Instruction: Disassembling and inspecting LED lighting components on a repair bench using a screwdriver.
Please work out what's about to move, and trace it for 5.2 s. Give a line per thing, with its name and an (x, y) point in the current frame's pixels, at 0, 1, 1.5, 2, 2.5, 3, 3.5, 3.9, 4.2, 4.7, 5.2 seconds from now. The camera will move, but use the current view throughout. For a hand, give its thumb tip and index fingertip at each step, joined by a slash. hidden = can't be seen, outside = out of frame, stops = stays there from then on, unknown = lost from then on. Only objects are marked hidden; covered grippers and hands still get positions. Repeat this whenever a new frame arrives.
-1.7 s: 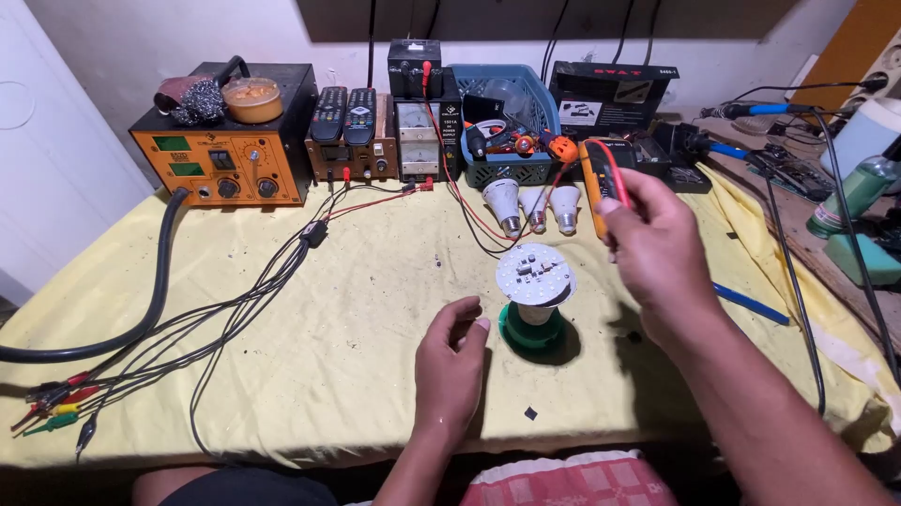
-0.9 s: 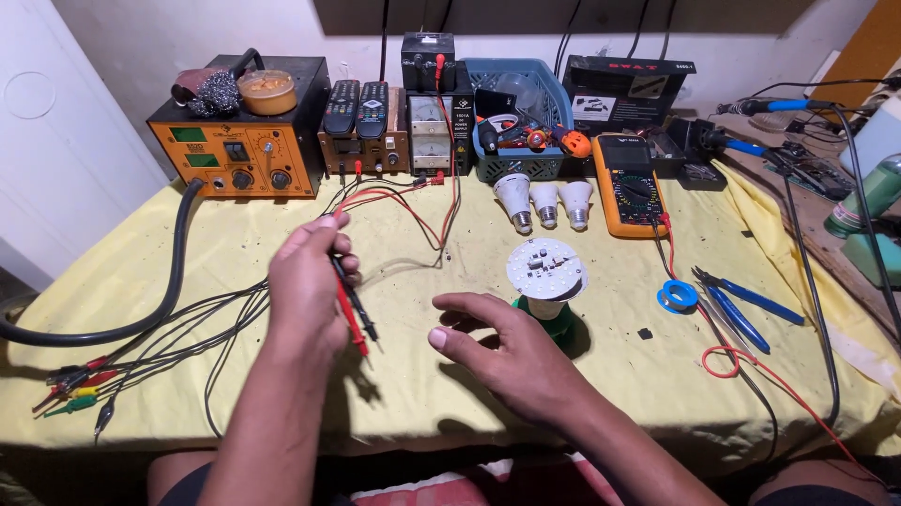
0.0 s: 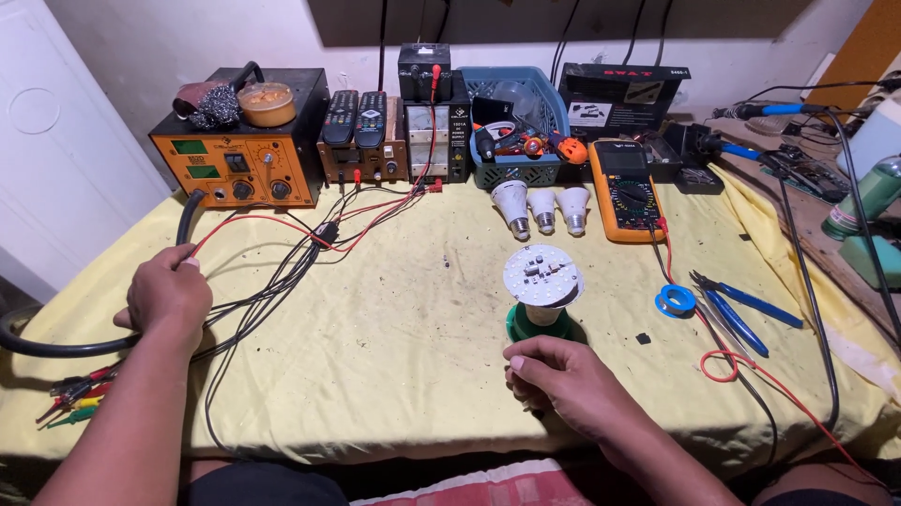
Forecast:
large faceted LED bulb with exposed board: (542, 287) (542, 287) (546, 279) (550, 280) (558, 281) (564, 281) (564, 282) (559, 278) (558, 275) (554, 276) (560, 281)
left hand: (184, 263)/(198, 250) (449, 313)/(434, 267) (542, 346)/(522, 302) (527, 332)/(517, 298) (580, 291)/(532, 228) (584, 296)/(544, 233) (584, 299)/(547, 233) (581, 292)/(542, 239) (583, 272)/(534, 235) (562, 208)/(531, 239) (579, 217)/(540, 247)
right hand: (515, 359)/(504, 361) (568, 331)/(585, 315) (523, 312)/(546, 282) (534, 316)/(549, 285) (555, 319)/(560, 295) (552, 318)/(559, 298) (553, 320)/(560, 296) (549, 321)/(553, 296) (545, 328)/(554, 302) (533, 307)/(548, 285) (535, 316)/(550, 289)

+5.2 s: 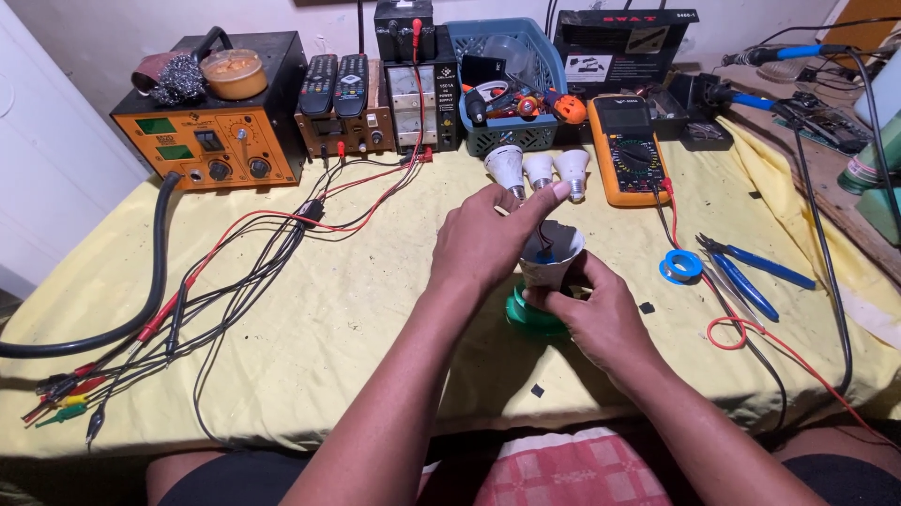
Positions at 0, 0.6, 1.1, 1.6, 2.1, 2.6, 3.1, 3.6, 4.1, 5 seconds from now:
large faceted LED bulb with exposed board: (548, 260) (556, 264) (568, 256) (582, 235) (576, 227) (567, 241) (566, 246) (564, 254) (563, 256) (550, 270)
left hand: (565, 190)/(526, 223) (592, 271)/(519, 209) (530, 287)/(496, 253) (519, 301)/(502, 275) (511, 299)/(505, 277) (503, 296)/(504, 280) (500, 295)/(505, 280) (499, 295)/(504, 280) (498, 294)/(503, 279) (572, 296)/(545, 242)
right hand: (524, 298)/(540, 267) (560, 318)/(566, 294) (532, 298)/(554, 263) (547, 264)/(559, 243) (571, 248)/(554, 253) (575, 255)/(546, 264) (570, 268)/(548, 269) (566, 280)/(557, 287) (568, 282)/(548, 285) (564, 329)/(546, 279)

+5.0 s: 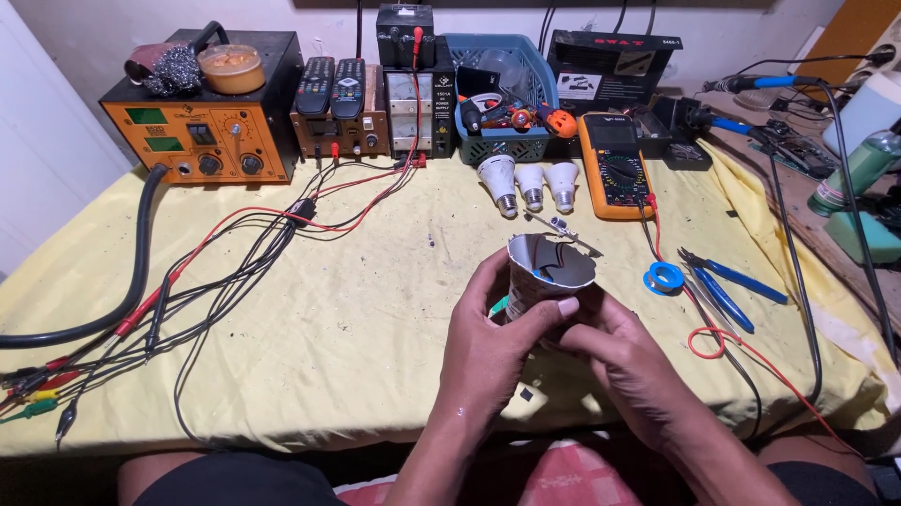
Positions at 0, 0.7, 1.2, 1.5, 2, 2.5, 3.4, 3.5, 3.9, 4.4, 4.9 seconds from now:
large faceted LED bulb with exposed board: (545, 277) (556, 293) (556, 291) (561, 291) (568, 291) (569, 291) (560, 290) stops
left hand: (568, 302)/(541, 249) (584, 327)/(542, 257) (583, 330)/(547, 251) (579, 332)/(555, 250) (573, 331)/(561, 248) (563, 330)/(564, 249) (583, 300)/(564, 276) (577, 294)/(561, 276) (573, 291)/(560, 276) (579, 306)/(554, 260) (583, 321)/(559, 253)
right hand: (557, 335)/(539, 286) (623, 271)/(596, 242) (620, 297)/(587, 235) (621, 303)/(588, 235) (615, 316)/(580, 245) (611, 321)/(578, 243) (616, 290)/(586, 238) (618, 290)/(584, 239) (607, 303)/(577, 247) (616, 299)/(588, 235) (606, 308)/(584, 242)

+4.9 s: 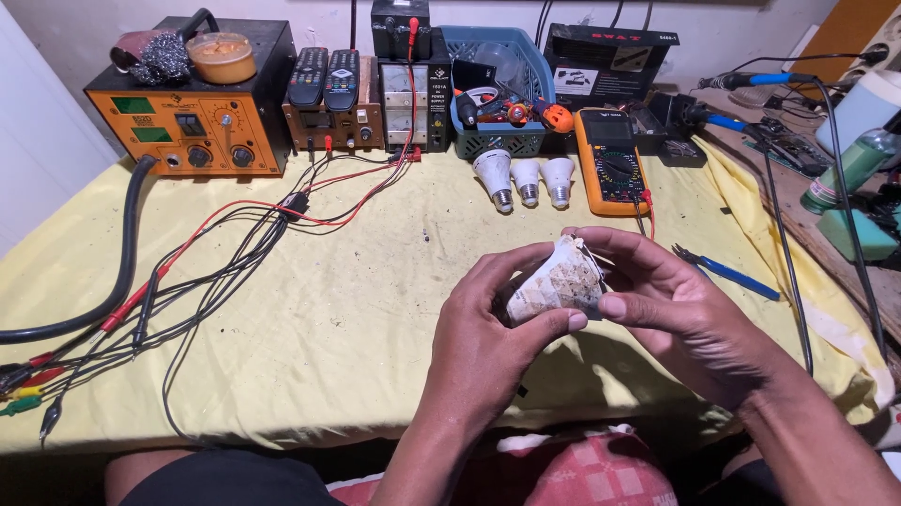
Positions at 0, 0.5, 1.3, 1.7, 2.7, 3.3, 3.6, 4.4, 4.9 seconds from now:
large faceted LED bulb with exposed board: (558, 285) (563, 287) (562, 290) (555, 283) (550, 283) (540, 293) (536, 299) stops
left hand: (581, 318)/(557, 250) (571, 326)/(563, 257) (570, 328)/(563, 259) (567, 305)/(547, 258) (518, 259)/(545, 273) (510, 260)/(541, 292) (513, 264)/(548, 276) (514, 264)/(543, 283) (512, 265)/(543, 282)
right hand: (604, 305)/(582, 239) (604, 301)/(581, 239) (601, 305)/(579, 242) (619, 251)/(571, 235) (599, 263)/(570, 247) (592, 289)/(550, 257) (583, 303)/(544, 256) (575, 302)/(540, 256) (576, 302)/(544, 260)

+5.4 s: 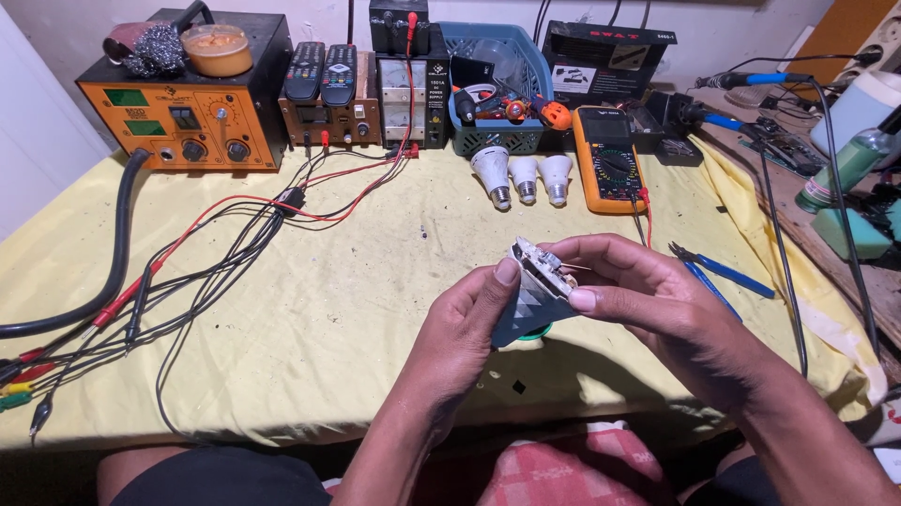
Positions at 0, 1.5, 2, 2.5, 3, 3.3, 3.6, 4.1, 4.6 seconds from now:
large faceted LED bulb with exposed board: (532, 292) (522, 298) (522, 303) (522, 308) (521, 292) (515, 280) (512, 278) (518, 237) (474, 196)
left hand: (512, 261)/(545, 278) (490, 257)/(544, 267) (474, 247)/(542, 260) (492, 255)/(536, 275) (495, 260)/(521, 269) (499, 269)/(500, 243) (494, 265)/(505, 243) (523, 213)/(508, 199) (500, 195)/(469, 157)
right hand: (576, 299)/(546, 258) (554, 306)/(531, 232) (551, 301)/(527, 230) (554, 304)/(529, 239) (560, 297)/(536, 241) (556, 292)/(534, 257) (552, 286)/(534, 252) (555, 219)/(538, 208) (563, 211)/(556, 220)

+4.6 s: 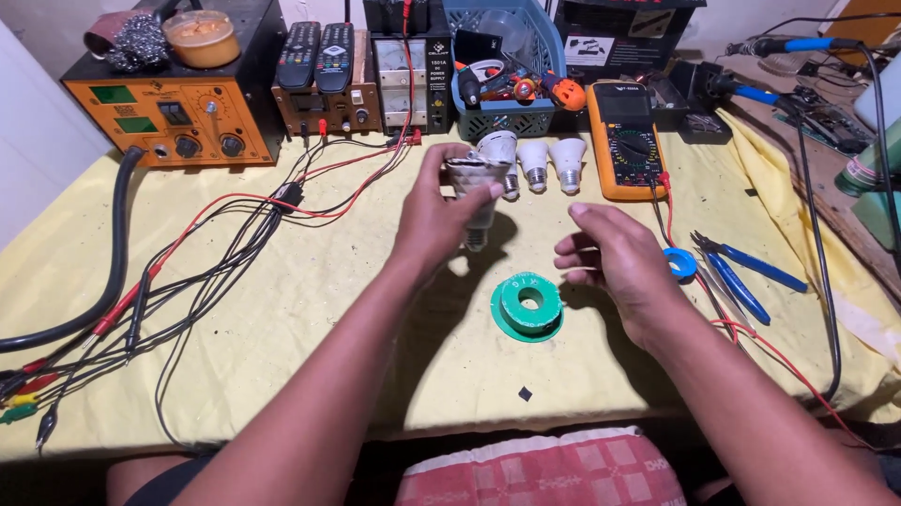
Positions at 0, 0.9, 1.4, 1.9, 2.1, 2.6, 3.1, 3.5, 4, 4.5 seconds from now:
large faceted LED bulb with exposed board: (477, 194) (456, 164) (459, 163) (459, 163) (462, 170) stops
left hand: (505, 192)/(471, 149) (473, 146)/(431, 132) (478, 152)/(441, 134) (461, 158)/(432, 157) (468, 188)/(442, 193) (439, 229)/(438, 240) (421, 230)/(450, 302) (423, 234)/(452, 304) (427, 239)/(455, 308) (433, 238)/(454, 309)
right hand: (575, 208)/(568, 215) (581, 279)/(581, 260) (586, 283)/(583, 260) (580, 254)/(571, 262) (585, 266)/(573, 271) (600, 264)/(578, 287) (640, 243)/(604, 332) (637, 248)/(599, 335) (628, 252)/(595, 338) (627, 255)/(597, 337)

